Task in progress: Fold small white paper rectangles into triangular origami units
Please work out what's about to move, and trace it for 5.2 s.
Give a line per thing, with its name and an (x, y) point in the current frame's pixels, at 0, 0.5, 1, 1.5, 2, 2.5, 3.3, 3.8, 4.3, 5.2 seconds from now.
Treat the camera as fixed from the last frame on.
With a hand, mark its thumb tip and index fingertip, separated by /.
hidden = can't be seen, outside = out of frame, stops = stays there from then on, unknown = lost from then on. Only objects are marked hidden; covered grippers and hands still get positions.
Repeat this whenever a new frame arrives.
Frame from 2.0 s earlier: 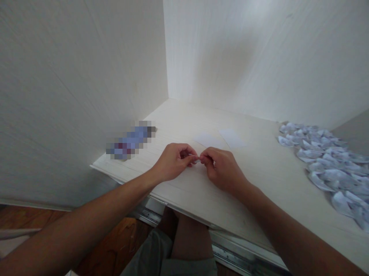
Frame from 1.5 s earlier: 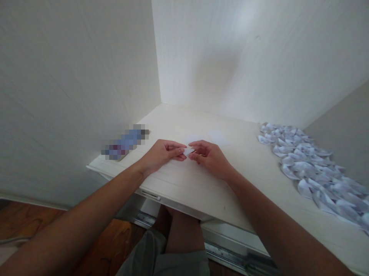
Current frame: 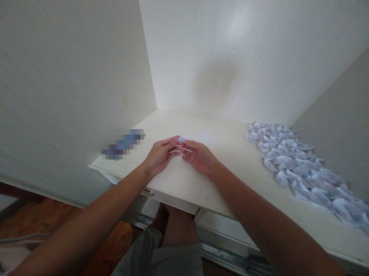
small folded white paper origami unit: (181, 140) (181, 140) (181, 142) (182, 141) (183, 143) (183, 143) (181, 144) (182, 146) (182, 148) (185, 150)
left hand: (179, 139)/(180, 137) (178, 139)/(180, 136) (180, 142)/(180, 138) (181, 142)/(180, 138) (182, 145)/(182, 140) (183, 144)/(181, 140) (180, 143)/(180, 139) (181, 146)/(181, 141) (183, 149)/(181, 145) (185, 147)/(184, 146)
right hand: (183, 140)/(184, 141) (184, 139)/(185, 140) (184, 140)/(185, 140) (183, 142)/(186, 138) (186, 146)/(185, 138) (184, 149)/(185, 139) (183, 144)/(184, 140) (184, 147)/(184, 142) (183, 150)/(182, 146) (185, 147)/(186, 150)

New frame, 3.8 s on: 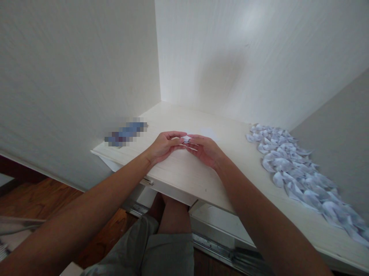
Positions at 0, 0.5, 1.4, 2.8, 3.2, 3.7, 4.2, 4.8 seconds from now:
small folded white paper origami unit: (186, 140) (186, 142) (188, 144) (189, 144) (186, 147) (184, 143) stops
left hand: (186, 140)/(185, 135) (187, 143)/(185, 139) (189, 141)/(188, 140) (190, 149)/(189, 134) (184, 150)/(184, 150) (181, 144)/(181, 147) (179, 144)/(181, 147) (183, 146)/(181, 143)
right hand: (188, 140)/(188, 136) (186, 144)/(186, 140) (188, 141)/(189, 145) (191, 143)/(195, 140) (187, 145)/(188, 144) (188, 145)/(186, 147) (189, 144)/(186, 147) (186, 146)/(183, 149)

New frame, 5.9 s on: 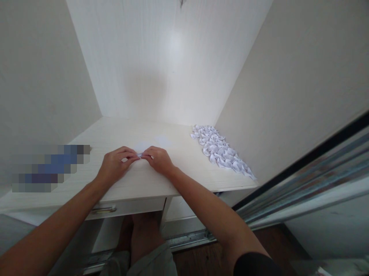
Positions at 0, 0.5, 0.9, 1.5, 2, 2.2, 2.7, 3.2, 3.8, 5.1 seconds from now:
small folded white paper origami unit: (140, 156) (141, 155) (197, 141) hidden hidden hidden hidden hidden hidden hidden
white paper rectangle: (161, 142) (161, 142) (161, 142) (160, 141) (159, 139) (155, 137) (156, 134) (157, 136) (156, 137) (154, 135)
left hand: (138, 155)/(138, 158) (140, 156)/(138, 153) (131, 152)/(133, 148) (126, 150)/(127, 147) (158, 138)/(157, 127) (157, 137)/(154, 134) (148, 132)/(147, 127) (149, 138)/(152, 132) (158, 141)/(156, 140) (153, 133)/(151, 130)
right hand: (141, 155)/(140, 157) (143, 154)/(144, 156) (197, 145)/(198, 145) (165, 144)/(165, 141) (161, 140)/(159, 139) (160, 135)/(159, 137) (163, 131)/(165, 135) (164, 132)/(164, 133) (157, 134)/(162, 135) (157, 133)/(160, 131)

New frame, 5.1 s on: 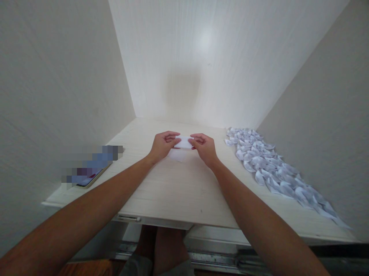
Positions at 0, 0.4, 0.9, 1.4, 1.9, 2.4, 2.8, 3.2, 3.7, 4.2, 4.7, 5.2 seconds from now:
white paper rectangle: (184, 142) (184, 141) (184, 141) (186, 141) (185, 142) (186, 141) (184, 144) (183, 148) (183, 148) (196, 142) (190, 149) (194, 144)
left hand: (183, 139)/(180, 135) (183, 139)/(180, 135) (183, 138)/(180, 135) (183, 140)/(180, 135) (185, 140)/(183, 135) (185, 137)/(182, 131) (185, 138)/(182, 132) (184, 139)/(181, 134) (184, 144)/(182, 135) (184, 152)/(186, 145) (186, 147)/(186, 142) (186, 150)/(184, 145)
right hand: (187, 139)/(190, 137) (188, 138)/(190, 137) (189, 137)/(191, 136) (190, 138)/(191, 135) (187, 138)/(188, 140) (188, 136)/(187, 138) (187, 137)/(186, 139) (186, 139)/(186, 143) (186, 140)/(187, 144) (201, 133)/(201, 136) (192, 138)/(193, 143) (200, 133)/(200, 137)

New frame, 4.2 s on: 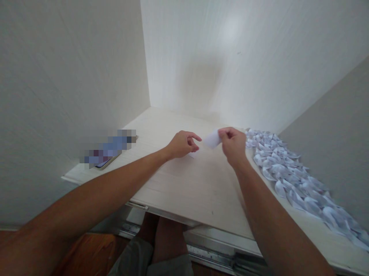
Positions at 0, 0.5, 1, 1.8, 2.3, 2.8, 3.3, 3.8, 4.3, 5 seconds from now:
white paper rectangle: (212, 140) (205, 146) (210, 141) (204, 135) (206, 133) (207, 132) (205, 134) (204, 136) stops
left hand: (198, 149)/(201, 141) (202, 143)/(201, 138) (201, 146)/(199, 141) (198, 138)/(203, 135) (203, 140)/(204, 134) (203, 139)/(201, 136) (202, 137)/(199, 138) (203, 136)/(201, 131) stops
right hand: (220, 131)/(218, 134) (208, 135)/(208, 140) (218, 131)/(217, 135) (210, 135)/(212, 129) (206, 139)/(206, 136) (205, 138)/(206, 139) (205, 134)/(206, 140) (204, 135)/(210, 133) (203, 136)/(205, 132) (202, 136)/(205, 132)

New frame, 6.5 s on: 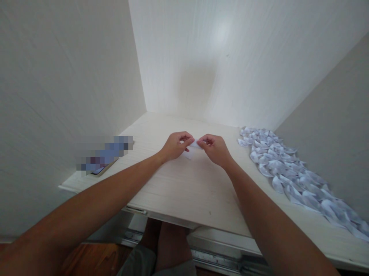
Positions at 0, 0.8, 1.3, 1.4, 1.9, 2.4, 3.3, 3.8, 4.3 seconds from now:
white paper rectangle: (195, 144) (198, 142) (197, 142) (198, 143) (199, 148) (201, 145) (197, 146) (199, 149) (216, 137)
left hand: (197, 140)/(194, 142) (200, 140)/(196, 143) (199, 140)/(194, 144) (200, 142)/(193, 145) (200, 143)/(194, 147) (204, 141)/(197, 148) (202, 138)/(198, 149) (204, 144)/(198, 153) (206, 154)/(202, 161)
right hand: (197, 141)/(198, 144) (200, 139)/(200, 142) (198, 138)/(198, 141) (197, 138)/(198, 142) (196, 139)/(197, 143) (199, 135)/(198, 139) (197, 136)/(198, 141) (196, 138)/(199, 143) (217, 126)/(220, 133)

